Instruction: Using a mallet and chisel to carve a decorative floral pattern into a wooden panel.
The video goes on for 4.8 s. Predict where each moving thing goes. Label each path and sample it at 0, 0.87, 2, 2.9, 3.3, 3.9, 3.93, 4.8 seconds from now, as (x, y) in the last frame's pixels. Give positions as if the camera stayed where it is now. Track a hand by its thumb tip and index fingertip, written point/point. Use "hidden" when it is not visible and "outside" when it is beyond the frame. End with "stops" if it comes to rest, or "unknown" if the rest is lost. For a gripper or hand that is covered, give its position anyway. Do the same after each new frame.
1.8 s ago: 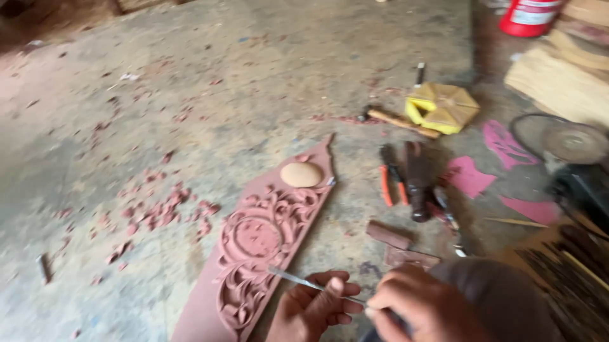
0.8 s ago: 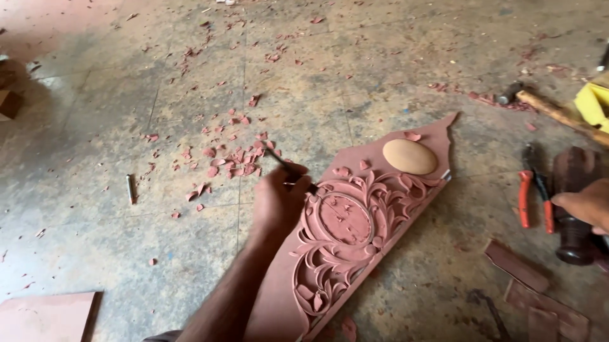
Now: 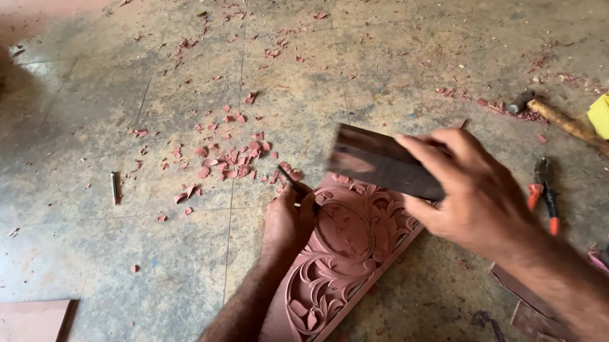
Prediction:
thin steel chisel: (299, 190) (293, 193) (339, 221) (298, 203) (310, 213) (299, 210) stops
dark wooden mallet: (409, 171) (413, 156) (398, 174) (397, 165) (380, 182) (399, 172) (400, 172) (400, 187)
left hand: (310, 194)/(309, 193) (308, 198)/(305, 196) (330, 221)/(329, 215) (313, 210)/(309, 208) (315, 214)/(309, 212) (318, 214)/(313, 212) (318, 215)/(314, 214) (317, 216)/(320, 214)
right hand: (407, 195)/(407, 133) (405, 184)/(402, 125) (388, 198)/(378, 149) (388, 194)/(384, 138) (373, 205)/(357, 167) (388, 199)/(382, 147) (389, 199)/(383, 147) (388, 209)/(387, 167)

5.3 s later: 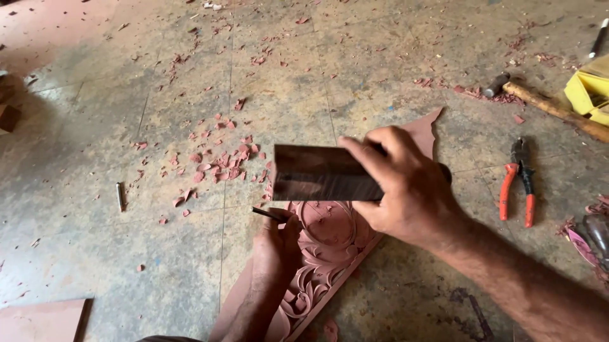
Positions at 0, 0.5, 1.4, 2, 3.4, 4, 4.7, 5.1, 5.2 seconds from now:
thin steel chisel: (277, 218) (287, 220) (286, 221) hidden (303, 176) (294, 173) (308, 186) (305, 175) (310, 177)
dark wooden mallet: (357, 175) (347, 172) (357, 176) (350, 187) (354, 142) (368, 154) (359, 159) (371, 137) (370, 135)
left hand: (294, 220)/(291, 219) (299, 222)/(298, 221) (300, 229)/(295, 227) (306, 226)/(308, 240) (306, 191)/(308, 185) (309, 195)/(303, 185) (309, 193)/(314, 195) (306, 188)/(310, 184) (310, 190)/(313, 186)
right hand: (349, 196)/(349, 138) (344, 200)/(337, 135) (357, 197)/(335, 146) (347, 197)/(321, 167) (345, 169)/(349, 111) (367, 177)/(356, 122) (362, 182)/(341, 130) (364, 159)/(367, 104) (370, 159)/(369, 102)

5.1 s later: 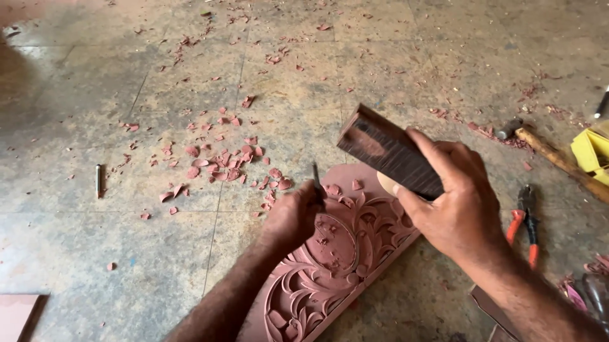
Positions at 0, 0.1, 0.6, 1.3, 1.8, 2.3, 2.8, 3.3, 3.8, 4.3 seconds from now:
thin steel chisel: (319, 187) (323, 190) (309, 169) (286, 136) (184, 106) (330, 166) (335, 185) (335, 195) (327, 179) (332, 187)
dark wooden mallet: (409, 165) (410, 163) (399, 187) (500, 210) (496, 197) (493, 186) (436, 176) (410, 193) (444, 180) (432, 180)
left hand: (317, 201)/(321, 197) (321, 203)/(324, 200) (329, 215)/(328, 202) (305, 166)/(306, 156) (214, 126)/(215, 117) (317, 191)/(328, 185) (326, 201)/(328, 196) (323, 203)/(327, 195) (317, 193)/(324, 189) (323, 203)/(326, 195)
right hand: (396, 186)/(412, 131) (403, 187)/(416, 129) (393, 207)/(391, 157) (474, 230)/(484, 208) unknown

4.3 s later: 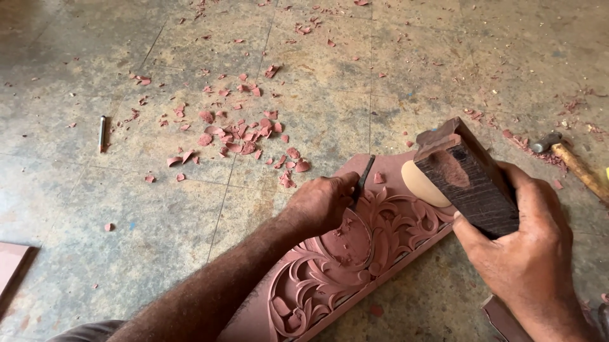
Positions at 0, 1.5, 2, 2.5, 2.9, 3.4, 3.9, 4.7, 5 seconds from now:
thin steel chisel: (362, 182) (363, 201) (363, 192) (363, 204) (345, 118) (364, 152) (375, 194) (374, 201) (369, 193)
dark wooden mallet: (483, 195) (444, 204) (481, 195) (447, 210) (538, 222) (514, 251) (484, 232) (466, 226) (482, 222)
left hand: (350, 197)/(354, 190) (354, 207)/(355, 201) (352, 205)/(353, 198) (353, 213)/(363, 203) (333, 150)/(346, 147) (359, 181)/(365, 172) (354, 207)/(364, 201) (356, 211)/(365, 212) (358, 203)/(365, 205)
right hand: (464, 212)/(497, 167) (442, 224)/(468, 163) (456, 214)/(494, 153) (437, 234)/(445, 168) (492, 246)/(536, 182) (475, 279)/(507, 229) (459, 252)/(487, 192) (445, 248)/(470, 187) (454, 242)/(495, 180)

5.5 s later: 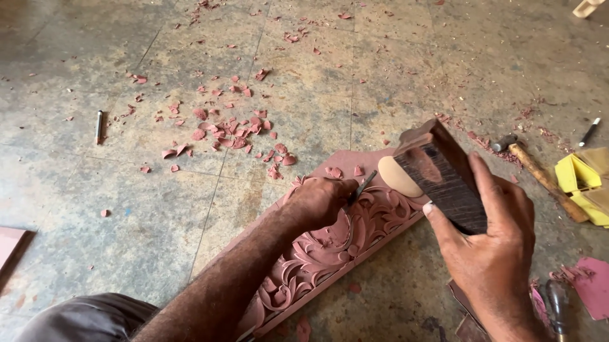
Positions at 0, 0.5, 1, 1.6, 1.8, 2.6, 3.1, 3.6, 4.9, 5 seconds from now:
thin steel chisel: (360, 191) (356, 199) (362, 195) (352, 196) (364, 198) (356, 202) (368, 206) (366, 209) (371, 215) (373, 214)
dark wooden mallet: (457, 195) (437, 209) (450, 201) (447, 209) (472, 198) (444, 214) (451, 207) (483, 212) (458, 233) (461, 233)
left hand: (347, 200)/(355, 192) (339, 201)/(347, 205) (343, 203)/(350, 203) (339, 198)/(348, 201) (344, 205)/(355, 206) (339, 202)/(351, 207) (343, 213)/(361, 211) (345, 213)/(360, 214) (351, 217)/(362, 221) (349, 218)/(360, 223)
right hand: (431, 211)/(475, 156) (413, 228)/(443, 173) (427, 218)/(465, 164) (420, 229)/(453, 174) (436, 210)/(494, 161) (424, 229)/(451, 174) (430, 221)/(462, 169) (437, 211)/(502, 173) (427, 243)/(462, 204) (429, 241)/(465, 201)

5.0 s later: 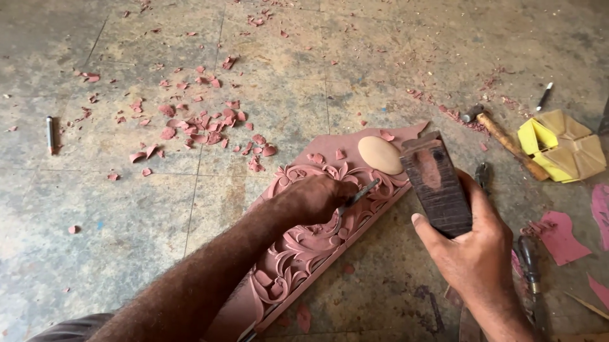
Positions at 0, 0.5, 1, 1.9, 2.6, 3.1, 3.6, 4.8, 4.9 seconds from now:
thin steel chisel: (359, 196) (358, 202) (354, 204) (332, 195) (347, 203) (335, 198) (345, 203) stops
dark wooden mallet: (447, 204) (470, 202) (432, 221) (440, 207) (427, 208) (432, 214) (473, 212) (437, 211) (439, 211)
left hand: (336, 202)/(346, 206) (335, 207)/(348, 208) (337, 201)/(346, 202) (339, 215)/(337, 209) (346, 212)/(344, 211) (340, 214)/(338, 209) (348, 220)/(344, 217) stops
right hand: (418, 216)/(449, 173) (427, 211)/(472, 166) (414, 235)/(439, 180) (416, 224)/(452, 171) (410, 236)/(430, 177) (416, 231)/(441, 173) (429, 215)/(500, 174) (421, 224)/(456, 173) (423, 222)/(462, 172)

